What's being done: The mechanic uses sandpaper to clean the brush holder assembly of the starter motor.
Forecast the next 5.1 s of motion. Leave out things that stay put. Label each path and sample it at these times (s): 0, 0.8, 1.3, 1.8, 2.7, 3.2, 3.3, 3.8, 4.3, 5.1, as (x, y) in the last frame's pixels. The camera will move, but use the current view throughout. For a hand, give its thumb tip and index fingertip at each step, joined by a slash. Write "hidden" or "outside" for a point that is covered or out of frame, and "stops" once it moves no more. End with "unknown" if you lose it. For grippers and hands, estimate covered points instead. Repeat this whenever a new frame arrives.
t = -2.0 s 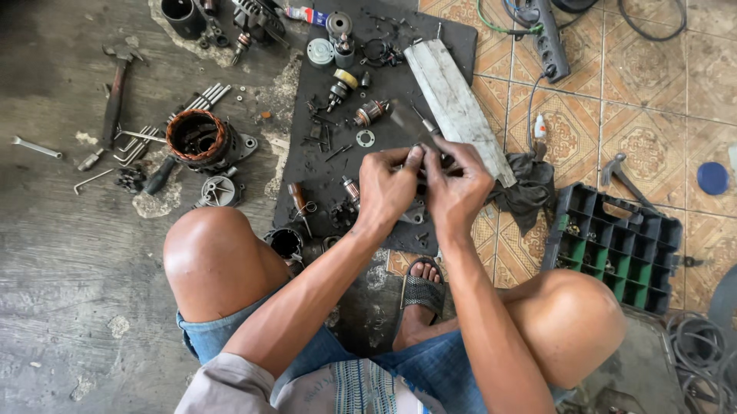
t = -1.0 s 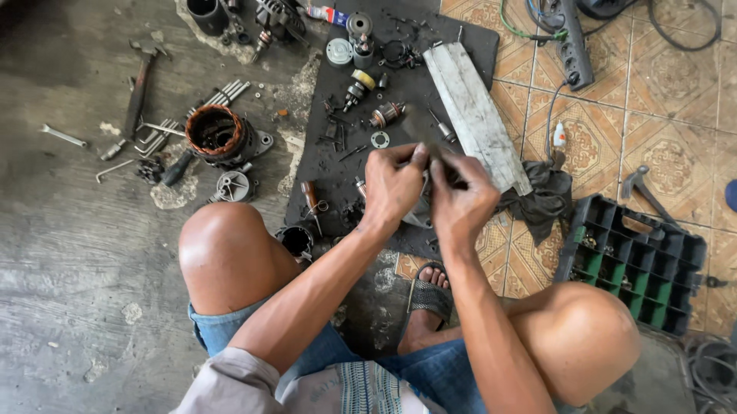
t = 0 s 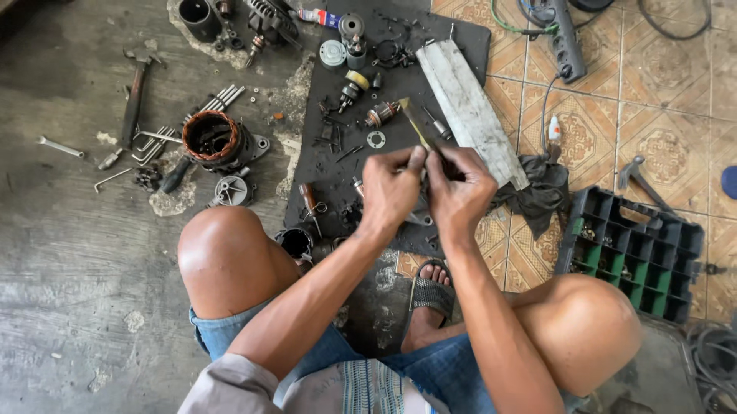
yellow sandpaper strip: (417, 128) (480, 168) hidden hidden (463, 129) (511, 123) (500, 124) (455, 163) (462, 184) (463, 181)
small bent copper contact piece: hidden hidden (399, 126) (408, 136) (424, 154) (432, 170) (432, 172) (446, 191) (458, 198) (456, 201)
left hand: (421, 157)/(433, 165) (399, 120)/(411, 118) (395, 123)/(407, 113) (383, 127)/(399, 130) (421, 169)/(427, 146) (427, 181)/(435, 166) (424, 180)/(437, 169) (438, 189)/(439, 192) (447, 208)/(451, 205) (456, 216)/(456, 205)
right hand: (425, 155)/(427, 149) (463, 168)/(469, 162) unknown

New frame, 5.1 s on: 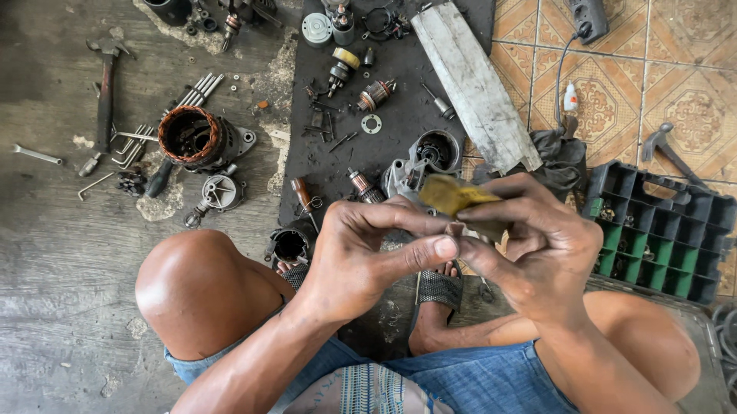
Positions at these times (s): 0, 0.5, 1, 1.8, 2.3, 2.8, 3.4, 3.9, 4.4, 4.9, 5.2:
yellow sandpaper strip: (463, 200) (459, 199) (489, 167) (449, 143) (437, 156) stops
small bent copper contact piece: (455, 230) (459, 230) (446, 211) (425, 175) (428, 187) (429, 187) (429, 184) (431, 187) stops
left hand: (454, 256)/(454, 237) (455, 254)/(458, 235) (446, 229)/(450, 206) (423, 195)/(424, 173) (425, 204)/(425, 187) stops
right hand: (462, 246)/(473, 220) (473, 240)/(474, 219) (510, 203)/(494, 195) (453, 181)/(448, 170) (437, 192)/(441, 182) (439, 191)/(445, 179) (439, 196)/(442, 183) (437, 201)/(440, 183) (440, 200)/(442, 184) (439, 203)/(443, 185) (447, 202)/(445, 188)

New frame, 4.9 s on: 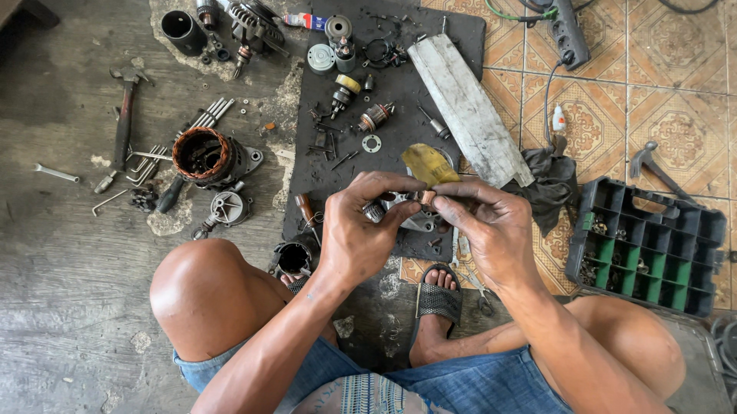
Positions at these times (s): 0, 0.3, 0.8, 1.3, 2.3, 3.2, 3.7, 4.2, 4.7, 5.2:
yellow sandpaper strip: (432, 168) (431, 167) (432, 166) (430, 166) (423, 186) (453, 175) (442, 174) (436, 179) (437, 163) (422, 170)
left hand: (420, 208)/(424, 193) (418, 207)/(422, 191) (420, 208)/(424, 192) (421, 205)/(423, 188) (427, 208)/(434, 212) (417, 201)/(417, 192) (420, 202)/(420, 187) (424, 207)/(422, 198) (428, 206)/(425, 199) (419, 204)/(417, 195)
right hand: (432, 209)/(435, 193) (438, 208)/(436, 195) (438, 209)/(437, 195) (445, 208)/(439, 193) (449, 207)/(445, 203) (437, 207)/(439, 189) (429, 203)/(431, 202) (431, 209)/(435, 216) (433, 198)/(438, 212) (421, 202)/(430, 215)

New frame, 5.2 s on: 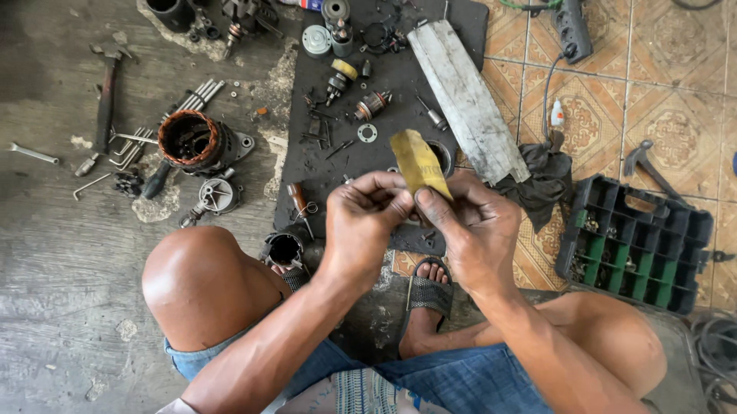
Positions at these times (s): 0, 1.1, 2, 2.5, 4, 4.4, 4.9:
yellow sandpaper strip: (421, 168) (447, 183) (440, 170) (432, 176) (479, 164) (466, 166) (453, 177)
small bent copper contact piece: hidden (417, 204) hidden hidden (411, 191) (423, 202) (430, 215)
left hand: (417, 202)/(415, 193) (417, 203)/(412, 195) (431, 213)/(425, 207) (418, 203)/(417, 199) (403, 191)/(401, 183) (413, 205)/(418, 194) (420, 212)/(428, 200)
right hand: (419, 201)/(429, 215) (442, 219)/(443, 212) (437, 206)/(439, 212) (422, 208)/(428, 208) (473, 202)/(472, 188) (480, 210)/(471, 211) (435, 232)/(450, 207)

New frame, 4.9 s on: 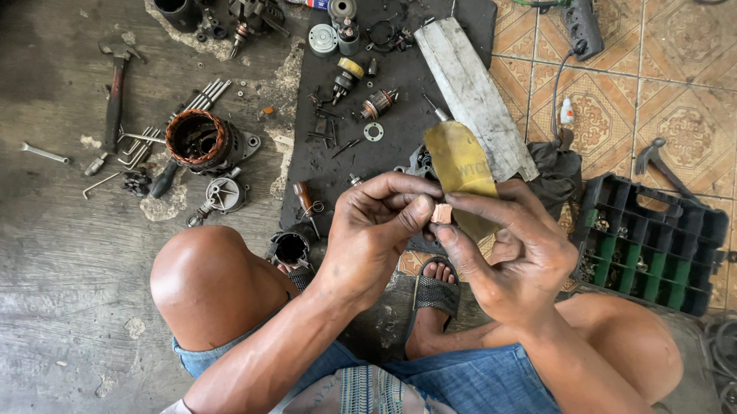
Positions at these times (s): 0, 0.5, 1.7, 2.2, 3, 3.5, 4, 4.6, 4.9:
small bent copper contact piece: (441, 214) (440, 220) (461, 214) (432, 186) (444, 196) (447, 201) stops
left hand: (431, 211)/(439, 199) (431, 212)/(436, 203) (460, 243)/(454, 208) (427, 193)/(433, 178) (444, 208)/(442, 191) (443, 209)/(445, 197) (448, 215)/(442, 199) (448, 216)/(444, 200) (451, 220)/(442, 206)
right hand: (445, 231)/(461, 205) (440, 237)/(460, 216) (482, 211)/(482, 209) (467, 211)/(470, 195) (460, 214)/(454, 193) (466, 214)/(458, 195) stops

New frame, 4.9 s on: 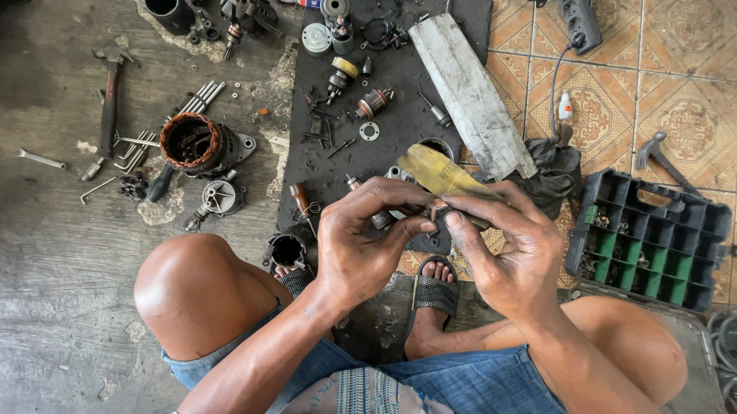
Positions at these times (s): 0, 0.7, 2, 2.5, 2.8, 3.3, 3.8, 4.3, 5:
yellow sandpaper strip: (446, 176) (446, 172) (455, 169) (458, 170) (453, 173) (455, 172) (457, 164) (460, 169) (453, 178)
small bent copper contact piece: (438, 208) (460, 195) (431, 211) (428, 207) (429, 209) (430, 208) (431, 207) (433, 210) (435, 214)
left hand: (439, 225)/(429, 211) (374, 197)/(389, 183) (442, 231)/(432, 207) (433, 224)/(429, 203) (435, 227)/(430, 209) (435, 229)/(430, 210) (435, 224)/(434, 203) (438, 226)/(439, 202) (440, 231)/(438, 209)
right hand: (454, 219)/(448, 203) (470, 208)/(459, 198) (478, 216)/(470, 189) (467, 218)/(467, 192) (462, 220)/(460, 199) (460, 217)/(460, 202) (462, 210)/(463, 188) (475, 213)/(470, 193) (453, 227)/(461, 214)

